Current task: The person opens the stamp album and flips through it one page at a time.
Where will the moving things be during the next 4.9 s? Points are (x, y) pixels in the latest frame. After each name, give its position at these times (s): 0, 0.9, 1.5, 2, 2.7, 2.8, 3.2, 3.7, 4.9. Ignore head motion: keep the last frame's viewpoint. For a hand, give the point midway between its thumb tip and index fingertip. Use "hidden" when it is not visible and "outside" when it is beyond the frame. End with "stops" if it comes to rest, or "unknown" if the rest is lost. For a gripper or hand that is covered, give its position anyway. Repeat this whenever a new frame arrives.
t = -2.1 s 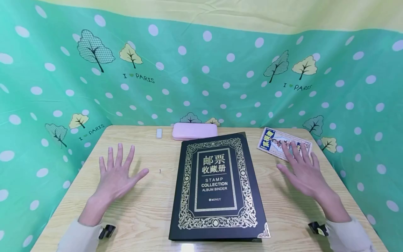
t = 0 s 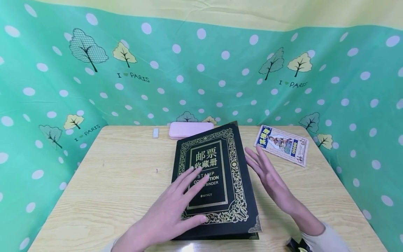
black stamp album binder: (212, 181) (209, 181) (205, 182) (203, 185) (186, 187) (184, 187) (178, 187) (180, 188) (182, 190)
left hand: (207, 197) (243, 201) (224, 192) (202, 181) (144, 167) (136, 167) (107, 171) (84, 175) (130, 189)
right hand: (261, 156) (243, 155) (234, 163) (239, 168) (232, 182) (231, 186) (234, 190) (241, 189) (243, 189)

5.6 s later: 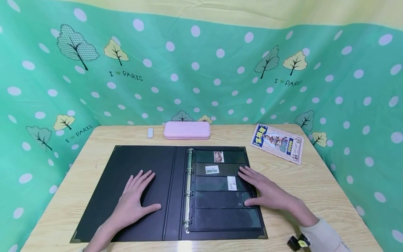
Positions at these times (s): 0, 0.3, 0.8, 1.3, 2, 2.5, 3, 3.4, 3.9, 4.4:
left hand: (155, 190) (156, 191) (156, 191) (156, 191) (156, 191) (156, 191) (155, 191) (156, 191) (156, 189) (173, 188)
right hand: (239, 189) (239, 182) (241, 161) (238, 162) (236, 165) (239, 160) (247, 168) (251, 180) (247, 181) (233, 184)

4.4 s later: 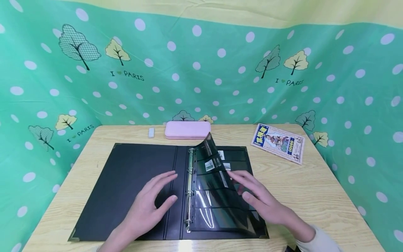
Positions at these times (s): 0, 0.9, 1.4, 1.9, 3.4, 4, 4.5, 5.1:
black album page with three pale stamps: (217, 185) (200, 181) (195, 181) (188, 180) (169, 176) (160, 179) (154, 182) (152, 186)
left hand: (174, 187) (185, 174) (184, 178) (171, 173) (147, 170) (129, 171) (118, 176) (114, 182)
right hand: (234, 183) (217, 175) (219, 174) (233, 166) (239, 179) (239, 179) unknown

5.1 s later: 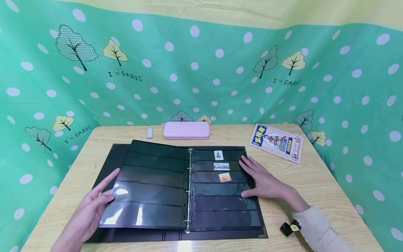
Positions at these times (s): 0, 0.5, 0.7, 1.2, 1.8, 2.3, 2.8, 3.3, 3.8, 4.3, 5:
left hand: (112, 183) (118, 187) (121, 187) (130, 192) (141, 200) (141, 200) unknown

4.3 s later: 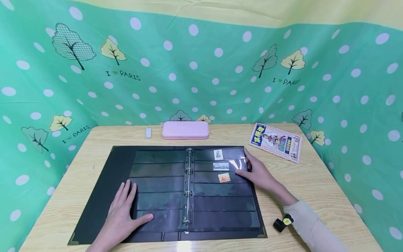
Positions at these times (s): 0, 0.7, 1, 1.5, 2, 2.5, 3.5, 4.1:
black album page with white and orange stamps: (223, 188) (223, 188) (223, 188) (223, 185) (216, 186) (200, 184) (187, 184) (167, 182)
right hand: (239, 159) (246, 173) (247, 178) (246, 175) (236, 173) (221, 171) (233, 161) (242, 160)

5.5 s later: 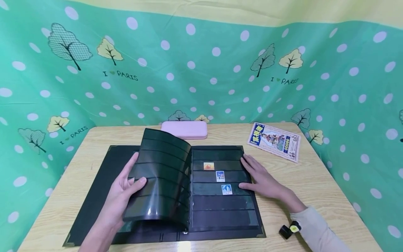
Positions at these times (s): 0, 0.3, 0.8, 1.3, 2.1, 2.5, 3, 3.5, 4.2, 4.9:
black album page with white and orange stamps: (160, 178) (156, 177) (148, 183) (148, 188) (150, 187) (152, 188) (155, 190) stops
left hand: (137, 166) (129, 166) (117, 171) (116, 180) (118, 184) (125, 183) (132, 191) unknown

